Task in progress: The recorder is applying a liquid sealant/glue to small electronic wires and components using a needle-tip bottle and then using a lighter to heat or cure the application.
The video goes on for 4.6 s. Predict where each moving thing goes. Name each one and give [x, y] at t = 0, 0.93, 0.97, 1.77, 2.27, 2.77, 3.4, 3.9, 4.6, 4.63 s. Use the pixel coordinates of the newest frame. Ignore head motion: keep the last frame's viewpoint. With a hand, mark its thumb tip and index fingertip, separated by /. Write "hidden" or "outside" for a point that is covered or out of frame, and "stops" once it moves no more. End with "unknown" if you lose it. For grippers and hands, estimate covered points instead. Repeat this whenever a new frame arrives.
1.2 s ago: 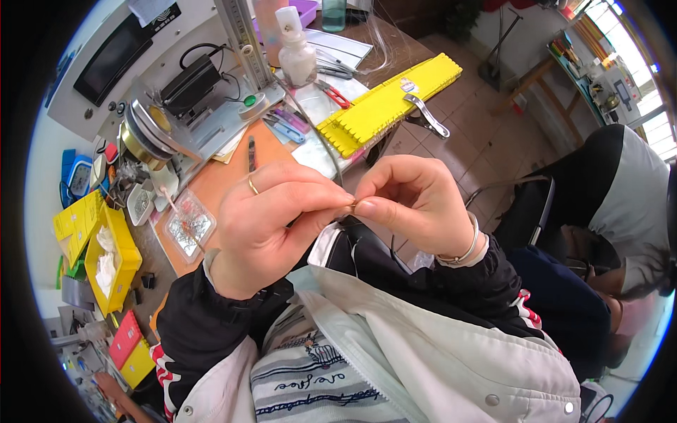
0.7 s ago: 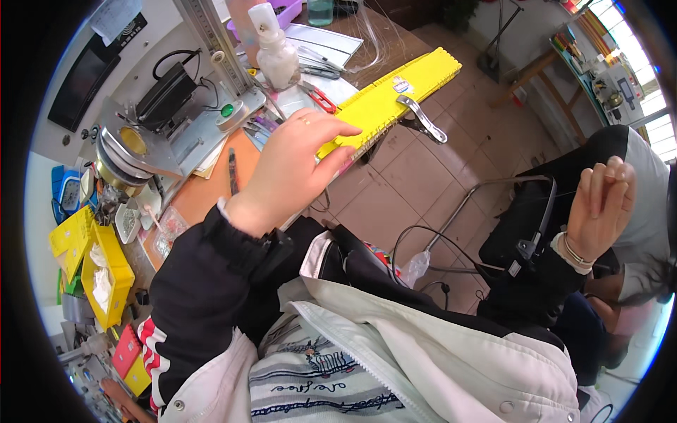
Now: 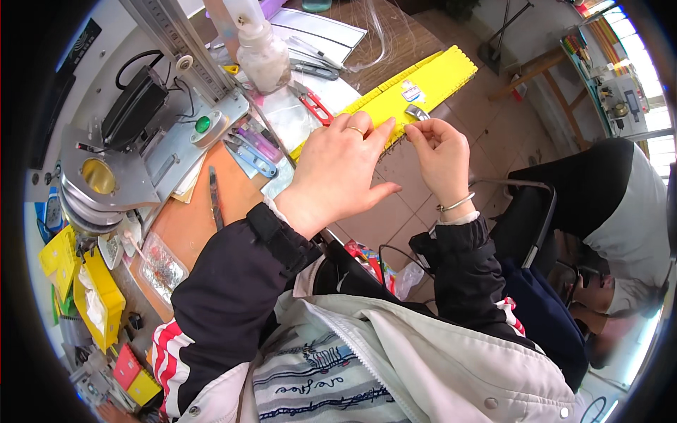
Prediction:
thin clear thread: [405, 127] [447, 123] [447, 120] [466, 82] [523, 106] [653, 216] hidden hidden hidden hidden
left hand: [388, 183]/[387, 126] [382, 186]/[404, 128] [383, 187]/[403, 126] [388, 188]/[397, 123] unknown
right hand: [408, 129]/[413, 130] [448, 126]/[454, 124] [454, 122]/[460, 121] [477, 74]/[473, 78] [659, 207]/[652, 192] [669, 239]/[665, 199] unknown

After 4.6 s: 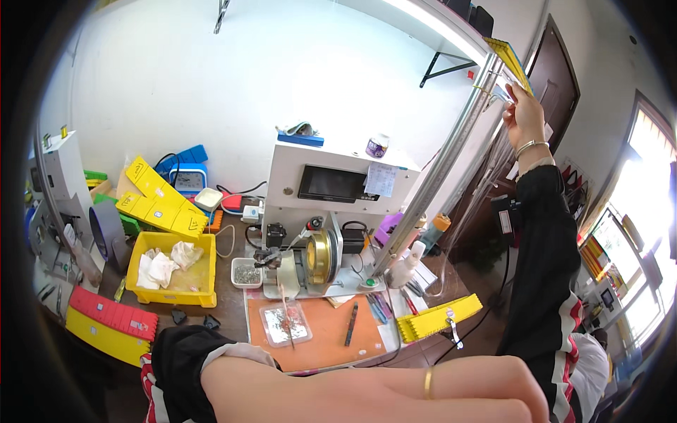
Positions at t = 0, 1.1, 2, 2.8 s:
thin clear thread: [509, 87] [499, 77] [472, 126] [410, 258]
right hand: [513, 82]/[508, 83] [504, 76]/[499, 75] [484, 132]/[473, 126] [409, 262]/[406, 258]

